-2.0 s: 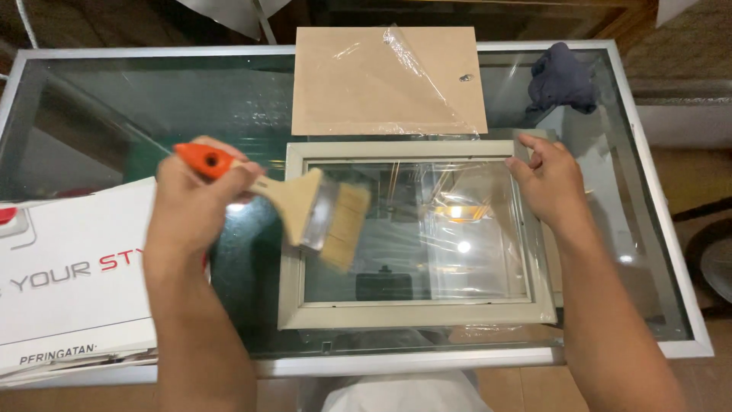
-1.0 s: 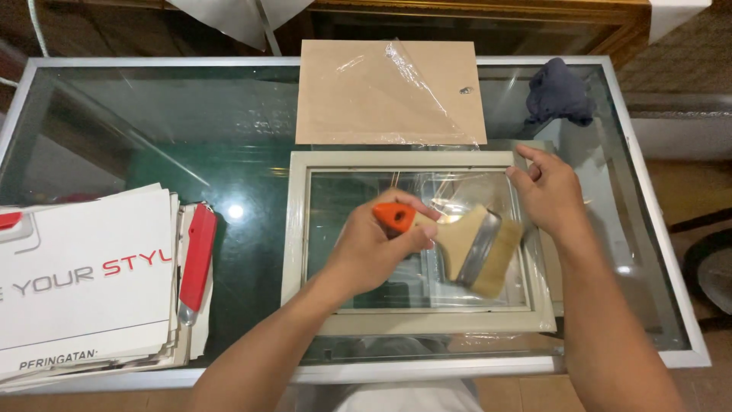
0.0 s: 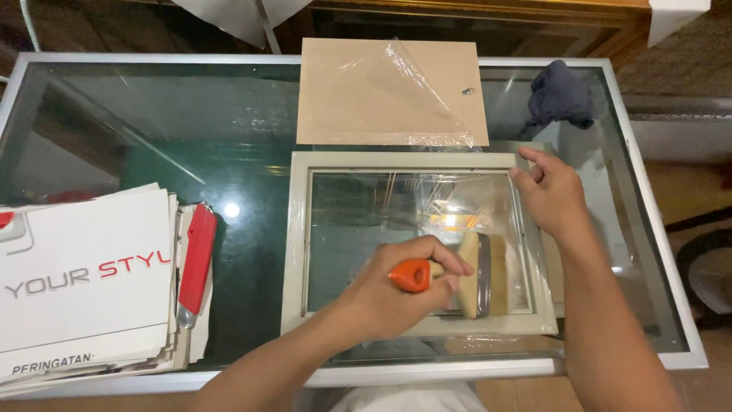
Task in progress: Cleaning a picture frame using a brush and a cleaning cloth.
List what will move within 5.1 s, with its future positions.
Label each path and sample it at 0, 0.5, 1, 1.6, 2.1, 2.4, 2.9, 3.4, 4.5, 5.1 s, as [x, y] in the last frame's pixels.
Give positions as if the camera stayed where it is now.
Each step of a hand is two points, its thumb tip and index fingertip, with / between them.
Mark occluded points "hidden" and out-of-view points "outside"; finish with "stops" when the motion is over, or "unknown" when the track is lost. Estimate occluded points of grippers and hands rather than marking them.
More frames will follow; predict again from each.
wide paintbrush with orange-tipped wooden handle: [460, 275] [323, 223] [319, 250] [413, 265] [407, 235] [386, 235] [426, 208] [288, 197] [535, 139] [487, 179]
left hand: [449, 284]/[451, 276] [310, 207]/[315, 198] [308, 224]/[313, 218] [405, 255]/[400, 248] [405, 229]/[392, 220] [373, 230]/[372, 216] [414, 206]/[408, 195] [278, 182]/[271, 176] [528, 174]/[514, 157] [479, 205]/[458, 196]
right hand: [517, 176]/[522, 155] [513, 178]/[518, 158] [515, 178]/[521, 157] [517, 176]/[520, 156] [517, 175]/[522, 157] [515, 178]/[520, 158] [520, 176]/[524, 154] [515, 176]/[518, 154] [533, 155]/[518, 152] [519, 165]/[515, 154]

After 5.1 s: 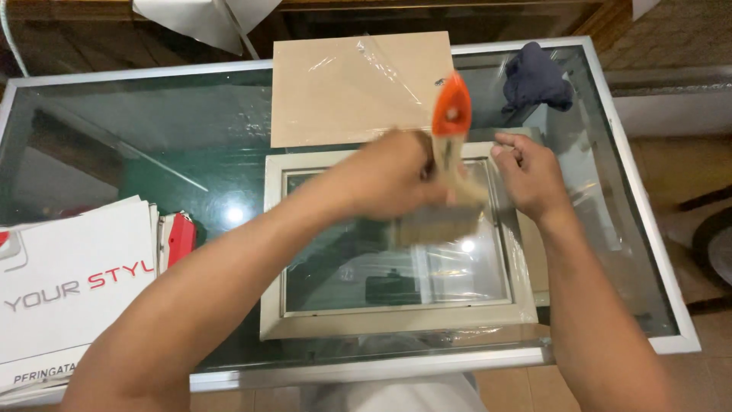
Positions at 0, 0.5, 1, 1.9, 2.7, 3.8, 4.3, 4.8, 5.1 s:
wide paintbrush with orange-tipped wooden handle: [450, 172] [392, 126] [366, 131] [377, 230] [307, 108] [457, 155] [327, 166] [197, 189] [396, 208]
left hand: [442, 198]/[425, 190] [393, 154]/[383, 146] [374, 162]/[382, 144] [372, 239]/[352, 232] [326, 136]/[304, 142] [473, 154]/[468, 134] [336, 171]/[334, 151] [226, 185]/[215, 167] [409, 211]/[403, 196]
right hand: [496, 154]/[494, 143] [499, 159]/[499, 144] [502, 161]/[500, 148] [500, 158]/[497, 146] [501, 159]/[497, 147] [515, 142]/[499, 142] [488, 176]/[494, 150] stops

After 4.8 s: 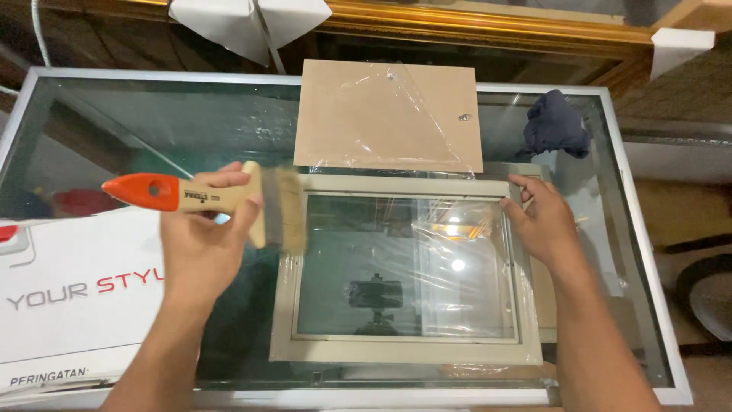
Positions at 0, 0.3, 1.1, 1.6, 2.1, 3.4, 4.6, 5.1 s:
wide paintbrush with orange-tipped wooden handle: [229, 201] [423, 235] [324, 272] [297, 298] [339, 193] [418, 230] [503, 317] [528, 319]
left hand: [258, 199]/[249, 180] [438, 239]/[431, 224] [343, 281]/[338, 272] [310, 308]/[310, 287] [345, 205]/[363, 198] [400, 234]/[433, 232] [488, 322]/[511, 315] [519, 310]/[530, 307]
right hand: [507, 206]/[511, 181] [506, 202]/[511, 179] [510, 197]/[512, 174] [512, 197]/[514, 173] [513, 195]/[516, 173] [516, 194]/[518, 171] [522, 186]/[514, 171] [536, 188]/[517, 170]

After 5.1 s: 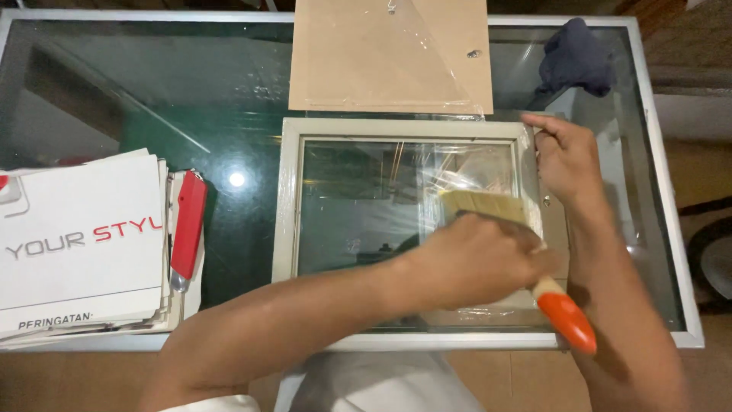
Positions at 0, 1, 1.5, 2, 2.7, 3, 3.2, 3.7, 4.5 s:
wide paintbrush with orange-tipped wooden handle: [526, 265] [329, 244] [310, 235] [444, 175] [213, 232] [474, 132] [461, 131] [244, 110] [326, 197]
left hand: [518, 257]/[529, 254] [343, 252]/[339, 237] [327, 240]/[318, 219] [440, 184]/[447, 165] [224, 245]/[204, 221] [481, 138]/[484, 118] [462, 136]/[465, 118] [264, 126]/[271, 108] [318, 222]/[344, 202]
right hand: [544, 139]/[525, 121] [537, 140]/[525, 116] [537, 135]/[528, 120] [546, 120]/[529, 123] [536, 126]/[527, 122] [555, 113]/[531, 122] [554, 112]/[532, 120] [537, 121]/[524, 122] [537, 121]/[526, 122]

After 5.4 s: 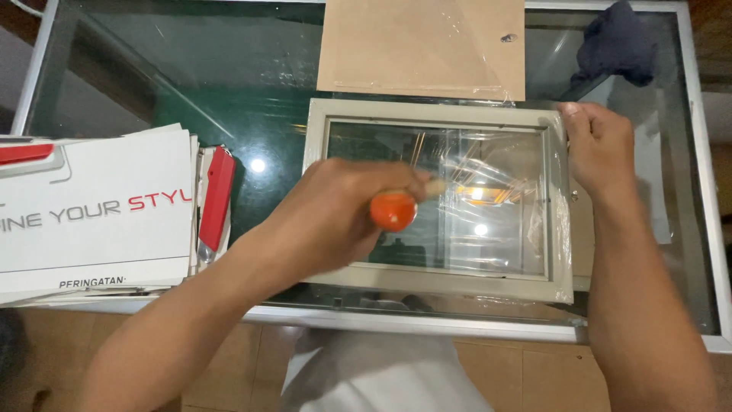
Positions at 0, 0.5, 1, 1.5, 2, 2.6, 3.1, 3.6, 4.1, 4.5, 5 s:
wide paintbrush with orange-tipped wooden handle: [400, 199] [445, 257] [492, 142] [522, 266] [577, 188] [557, 206] [295, 200] [478, 180] [343, 180] [348, 188] [417, 210]
left hand: [391, 213]/[418, 203] [415, 255]/[438, 258] [473, 149]/[500, 139] [501, 292]/[501, 277] [551, 180]/[574, 177] [556, 219]/[565, 198] [302, 216]/[311, 202] [470, 192]/[477, 164] [353, 195]/[346, 174] [364, 201]/[355, 181] [418, 221]/[420, 204]
right hand: [570, 110]/[561, 110] [567, 111]/[559, 112] [566, 111]/[559, 112] [565, 112]/[557, 113] [590, 99]/[561, 109] [583, 104]/[560, 112] [576, 107]/[557, 114] [574, 112]/[556, 116] [565, 114]/[555, 112] [563, 119]/[555, 115] [561, 119]/[556, 113]

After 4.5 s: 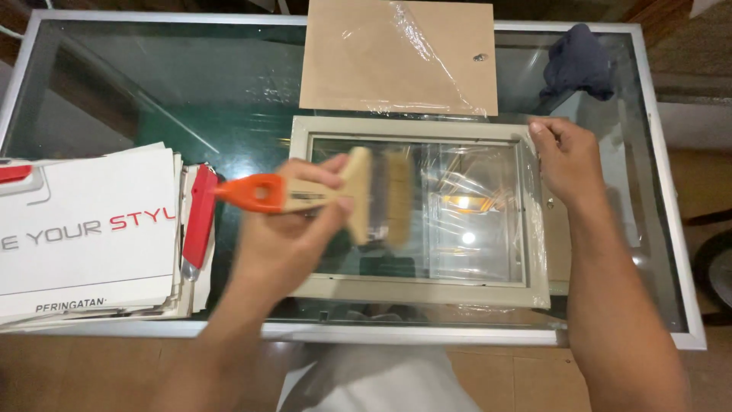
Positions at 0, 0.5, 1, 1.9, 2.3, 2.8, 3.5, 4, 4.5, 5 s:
wide paintbrush with orange-tipped wooden handle: [332, 197] [400, 218] [343, 178] [248, 145] [491, 119] [239, 114] [421, 152] [320, 295] [350, 183] [341, 161]
left hand: [348, 210]/[338, 190] [401, 229]/[403, 212] [352, 190]/[353, 168] [259, 157]/[264, 138] [487, 130]/[493, 107] [253, 127]/[253, 109] [327, 118]/[328, 104] [301, 124]/[297, 123] [301, 124]/[298, 125] [309, 132]/[301, 120]
right hand: [536, 129]/[529, 125] [535, 130]/[530, 124] [530, 132]/[527, 123] [530, 137]/[526, 127] [542, 135]/[529, 132] [534, 136]/[527, 127] [406, 184]/[408, 165] [331, 293]/[288, 267] [341, 194]/[311, 175] [338, 182]/[324, 163]

